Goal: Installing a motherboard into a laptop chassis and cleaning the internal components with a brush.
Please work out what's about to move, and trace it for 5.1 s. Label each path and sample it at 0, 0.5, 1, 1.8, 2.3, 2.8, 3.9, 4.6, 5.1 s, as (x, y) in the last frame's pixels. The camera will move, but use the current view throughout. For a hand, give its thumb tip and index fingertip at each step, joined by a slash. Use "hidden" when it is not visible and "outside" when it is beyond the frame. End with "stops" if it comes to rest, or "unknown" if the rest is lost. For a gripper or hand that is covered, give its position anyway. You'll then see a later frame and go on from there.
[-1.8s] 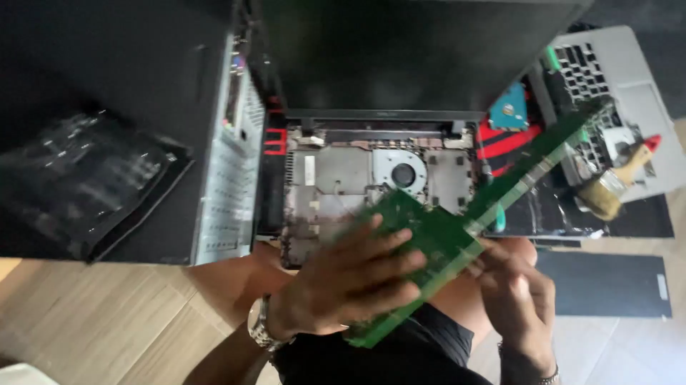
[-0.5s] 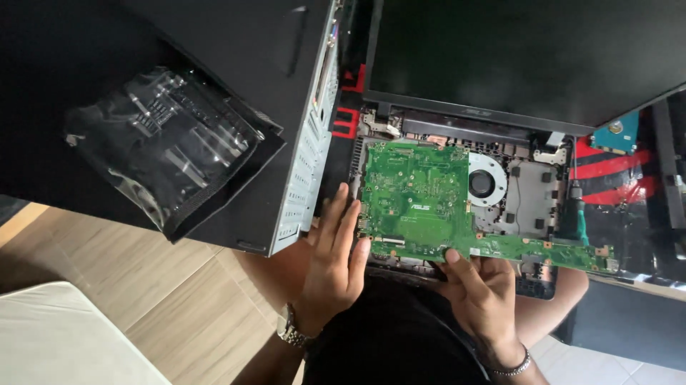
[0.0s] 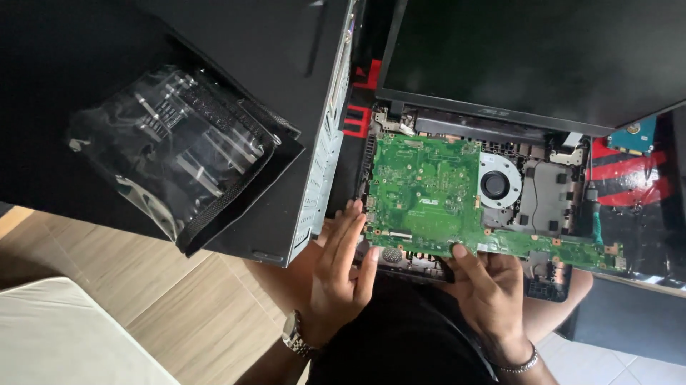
green L-shaped motherboard: (446, 201) (439, 195) (436, 195) (438, 196) (436, 196) (434, 195) (434, 197) (433, 193) (440, 192)
left hand: (375, 251)/(364, 215) (378, 242)/(369, 220) (379, 244)/(372, 225) (380, 243)/(371, 225) (381, 243)/(368, 222) (381, 241)/(369, 225) (381, 241)/(354, 209) (382, 239)/(369, 218) (392, 233)/(379, 219)
right hand: (464, 254)/(482, 286) (456, 246)/(456, 264) (452, 248)/(449, 245) (452, 247)/(468, 281) (479, 257)/(462, 264) (467, 277)/(475, 251) (448, 259)/(449, 233) (449, 253)/(447, 231) (459, 253)/(466, 227)

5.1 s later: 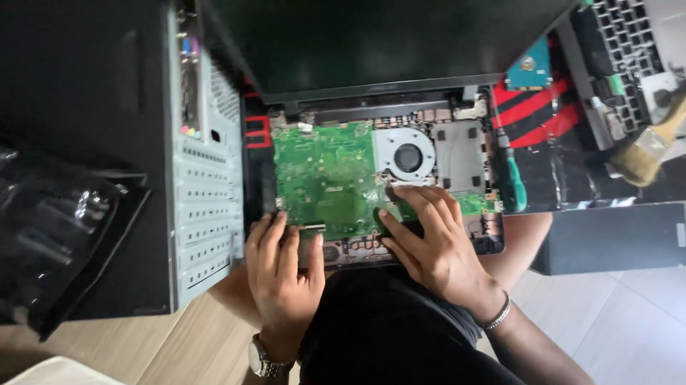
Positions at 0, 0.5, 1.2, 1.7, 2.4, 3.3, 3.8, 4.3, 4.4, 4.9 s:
green L-shaped motherboard: (349, 186) (354, 192) (353, 190) (358, 190) (368, 189) (361, 186) (371, 191) (370, 191) (365, 188) (364, 190)
thin black antenna wire: (443, 171) (443, 171) (452, 187) (457, 190) (466, 202) (445, 201) (487, 184) (475, 208) (475, 204) (484, 182)
left hand: (318, 238)/(299, 229) (375, 239)/(364, 200) (406, 231)/(410, 186) (433, 219)/(429, 201) (436, 220)/(437, 198) (429, 218)/(432, 197) (434, 222)/(444, 203) (425, 221)/(443, 199) (435, 221)/(440, 199) (436, 216)/(444, 197)
right hand: (385, 238)/(383, 213) (472, 223)/(470, 208) (434, 247)/(435, 234) (453, 229)/(455, 230) (508, 222)/(509, 225) (483, 245)/(483, 234) (475, 259)/(476, 250) (535, 246)/(538, 237) (543, 247)/(546, 239) (495, 275)/(503, 265)

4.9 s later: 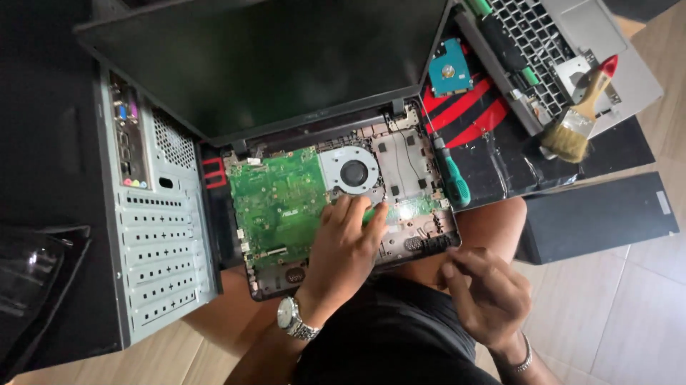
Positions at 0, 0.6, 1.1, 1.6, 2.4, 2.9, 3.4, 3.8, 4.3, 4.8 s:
thin black antenna wire: (413, 180) (409, 185) (386, 193) (385, 193) (390, 190) (400, 194) (386, 204) (399, 193) (401, 170) (385, 170)
left hand: (385, 220)/(386, 200) (381, 225)/(379, 201) (360, 256)/(350, 214) (383, 258)/(367, 215) (346, 254)/(331, 222) (381, 311)/(374, 270) (366, 315)/(365, 306) (322, 234)/(321, 227) (399, 219)/(417, 189) (380, 206)/(388, 200)
right hand: (448, 267)/(451, 256) (434, 267)/(436, 254) (408, 247)/(406, 225) (391, 235)/(393, 215) (392, 239)/(396, 222) (393, 278)/(385, 260) (401, 284)/(394, 264) (404, 260)/(401, 248) (407, 265)/(408, 256) (430, 268)/(431, 272)

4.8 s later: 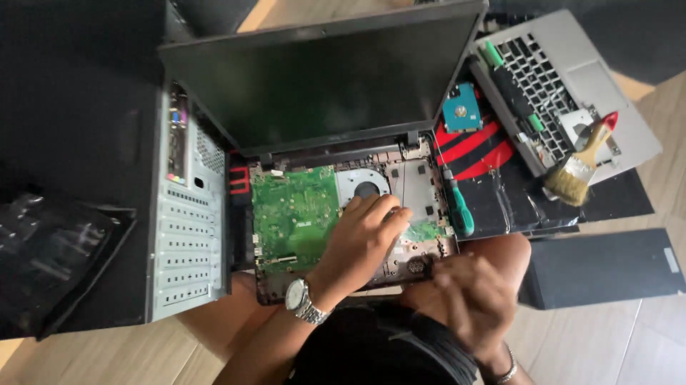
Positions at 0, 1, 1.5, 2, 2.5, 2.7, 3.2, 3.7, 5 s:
thin black antenna wire: (404, 187) (403, 182) (403, 194) (396, 212) (368, 209) (382, 202) (393, 206) (393, 206) (422, 193)
left hand: (397, 219)/(405, 214) (378, 196)/(371, 197) (378, 212)/(377, 213) (389, 214)/(392, 223) (357, 239)/(356, 222) (362, 240)/(360, 222) (382, 236)/(379, 222) (388, 226)/(387, 216) (403, 233)/(396, 214)
right hand: (438, 280)/(439, 282) (429, 182)/(425, 176) (429, 182)/(433, 189) (414, 209)/(408, 208) (380, 200)/(383, 199) (397, 189)/(398, 195) (411, 197)/(408, 200) (417, 200)/(406, 201) (450, 197)/(446, 190)

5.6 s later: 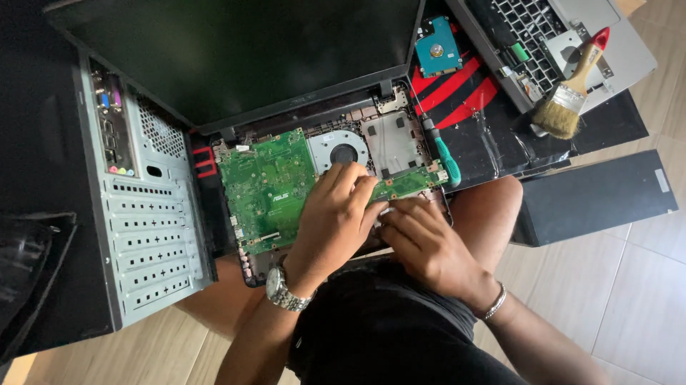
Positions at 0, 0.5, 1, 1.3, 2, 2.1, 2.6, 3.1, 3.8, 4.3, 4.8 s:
thin black antenna wire: (385, 160) (372, 163) (366, 162) (372, 162) (366, 171) (369, 171) (385, 166) (390, 159) stops
left hand: (385, 202)/(375, 183) (375, 198)/(371, 186) (347, 271)/(353, 250) (337, 272)/(337, 256) (308, 268)/(308, 261) (305, 265)/(305, 258) (296, 261)/(293, 258) (279, 253)/(273, 253) (294, 252)/(289, 241) (304, 255)/(309, 233) (305, 254)/(307, 234)
right hand: (382, 241)/(383, 230) (355, 276)/(360, 274) (340, 294)/(342, 289) (381, 247)/(370, 234) (374, 160)/(364, 155) (382, 162)/(366, 156) (390, 157)/(392, 157) (396, 161)/(394, 160) (460, 190)/(454, 181) (396, 211)/(395, 192) (392, 217)/(392, 194)

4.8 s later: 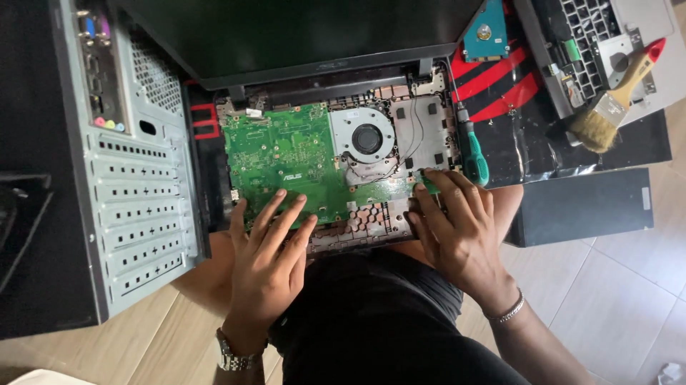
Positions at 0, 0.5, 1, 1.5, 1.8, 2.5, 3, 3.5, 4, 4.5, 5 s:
left hand: (307, 239)/(315, 219) (321, 240)/(318, 216) (376, 241)/(360, 190) (362, 228)/(348, 185) (357, 224)/(341, 188) (335, 232)/(323, 199) (329, 232)/(324, 203) (331, 233)/(324, 203) (350, 234)/(339, 188) (352, 227)/(347, 189) (349, 228)/(326, 176)
right hand: (411, 211)/(415, 186) (408, 206)/(412, 180) (409, 211)/(408, 186) (413, 213)/(399, 199) (404, 208)/(397, 201) (413, 206)/(396, 199) (410, 204)/(397, 200) (410, 215)/(392, 201) stops

